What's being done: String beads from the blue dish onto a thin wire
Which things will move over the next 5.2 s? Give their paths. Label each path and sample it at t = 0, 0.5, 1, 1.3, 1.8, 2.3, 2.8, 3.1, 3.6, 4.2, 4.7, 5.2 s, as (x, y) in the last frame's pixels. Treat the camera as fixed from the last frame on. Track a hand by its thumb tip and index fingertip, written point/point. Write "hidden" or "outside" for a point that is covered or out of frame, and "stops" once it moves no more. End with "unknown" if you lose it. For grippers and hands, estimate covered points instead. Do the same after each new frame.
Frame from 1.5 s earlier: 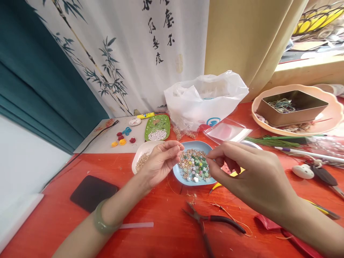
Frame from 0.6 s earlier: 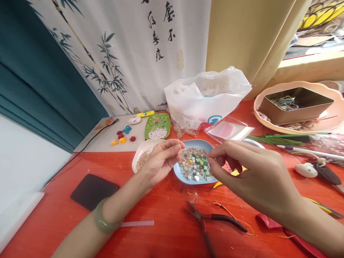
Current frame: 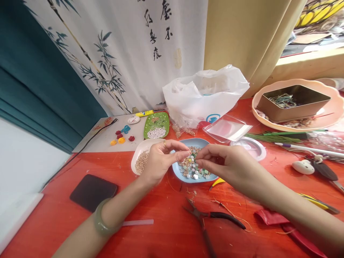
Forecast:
thin wire strung with beads: (193, 158) (193, 152) (197, 151) (197, 150) (198, 149) (201, 149) (201, 149) (196, 151) (195, 156) (196, 157) (197, 154) (198, 153)
left hand: (190, 153)/(187, 150) (186, 156)/(186, 153) (184, 169)/(186, 171) (185, 169)/(187, 172) (184, 166)/(185, 170) (202, 174)/(204, 176) (198, 163)/(198, 164) (190, 146)/(186, 143) (187, 145)/(186, 143) (192, 148)/(189, 146) (195, 152)/(193, 150) (197, 154)/(197, 155)
right hand: (198, 160)/(198, 166) (200, 154)/(195, 153) (203, 152)/(201, 157) (204, 152)/(201, 157) (206, 151)/(200, 153) (208, 152)/(201, 154) (209, 152)/(201, 155) (204, 155)/(199, 161) (201, 160)/(203, 172) (202, 162)/(204, 174) (195, 157)/(196, 157) (199, 150)/(196, 156)

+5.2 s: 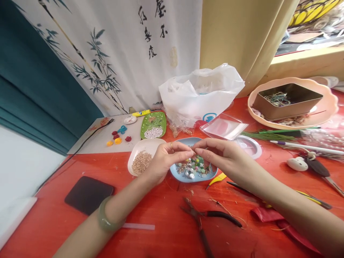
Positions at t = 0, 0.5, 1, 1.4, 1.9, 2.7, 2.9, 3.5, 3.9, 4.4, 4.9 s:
left hand: (193, 153)/(193, 154) (193, 156)/(193, 157) (190, 151)/(188, 154) (191, 153)/(189, 155) (186, 154)/(187, 157) (191, 169)/(192, 169) (191, 168)/(191, 170) (191, 171)/(194, 171) (189, 164)/(196, 167) (186, 161)/(190, 164) (186, 163)/(188, 167)
right hand: (195, 150)/(192, 156) (195, 153)/(191, 157) (197, 159)/(194, 163) (199, 158)/(198, 163) (201, 155)/(203, 162) (201, 156)/(200, 163) stops

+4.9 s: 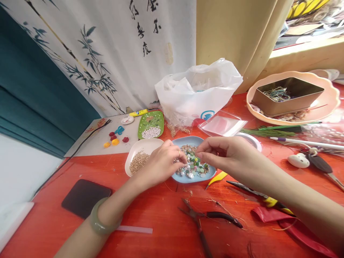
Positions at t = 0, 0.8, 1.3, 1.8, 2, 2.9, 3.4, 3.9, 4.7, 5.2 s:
thin wire strung with beads: (195, 153) (198, 150) (197, 151) (197, 150) (197, 151) (194, 153) (192, 153) (192, 154) (201, 177) (195, 161)
left hand: (184, 163)/(186, 167) (189, 170)/(188, 171) (194, 167)/(195, 169) (191, 157)/(190, 151) (189, 152)/(187, 146) (190, 151)/(186, 145) (192, 155)/(187, 147) (194, 155)/(191, 154) (202, 177)/(199, 176) (199, 165)/(197, 164)
right hand: (200, 155)/(197, 161) (202, 153)/(200, 161) (203, 153)/(201, 162) (202, 152)/(201, 160) (203, 154)/(204, 161) (200, 157)/(202, 166) (192, 154)/(196, 149) (192, 155)/(189, 153) (275, 77)/(264, 85) (195, 148)/(190, 148)

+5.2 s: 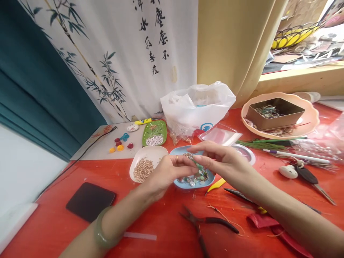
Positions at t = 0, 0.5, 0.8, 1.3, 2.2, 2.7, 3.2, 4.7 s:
thin wire strung with beads: (196, 166) (207, 169) (209, 169) (192, 163) (195, 168) (200, 184) (203, 180) (198, 195)
left hand: (199, 170)/(197, 170) (204, 179)/(204, 180) (206, 178)/(203, 180) (192, 158)/(189, 158) (197, 168)/(193, 170) (202, 181)/(200, 182) (198, 182)/(199, 183) (179, 174)/(186, 175)
right hand: (196, 155)/(191, 155) (212, 135)/(209, 141) (214, 133)/(208, 138) (193, 162)/(194, 175) (196, 154)/(190, 159) (220, 128)/(216, 128) (224, 125)/(224, 132) (208, 143)/(211, 151)

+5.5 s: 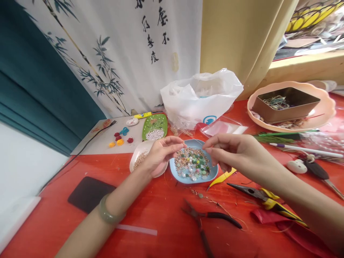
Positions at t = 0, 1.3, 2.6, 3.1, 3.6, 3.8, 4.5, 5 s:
left hand: (185, 146)/(183, 143) (178, 141)/(176, 135) (180, 147)/(181, 142) (158, 161)/(161, 162) (161, 158)/(164, 160) (161, 159)/(165, 160) (166, 141)/(165, 140) (171, 141)/(170, 138)
right hand: (208, 151)/(206, 156) (209, 157)/(211, 166) (199, 152)/(201, 159) (197, 149)/(200, 156) (197, 151)/(200, 158) (196, 150)/(198, 158) (197, 147)/(202, 156) (193, 157)/(197, 166)

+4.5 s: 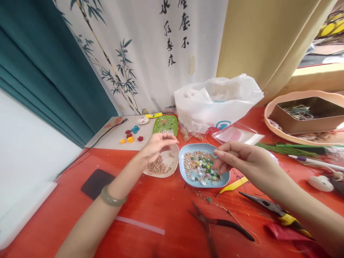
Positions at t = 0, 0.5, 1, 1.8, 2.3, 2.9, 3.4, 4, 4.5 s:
left hand: (178, 142)/(176, 141) (184, 143)/(183, 140) (183, 143)/(181, 139) (184, 144)/(181, 140) (188, 145)/(186, 145) (190, 147)/(188, 147) (203, 158)/(200, 157) (189, 157)/(188, 158) (165, 167)/(166, 168)
right hand: (213, 151)/(217, 162) (208, 161)/(211, 171) (208, 161)/(212, 171) (208, 161)/(211, 170) (205, 161)/(209, 172) (212, 152)/(204, 166) (211, 165)/(208, 171) (243, 135)/(237, 140) (273, 130)/(266, 141)

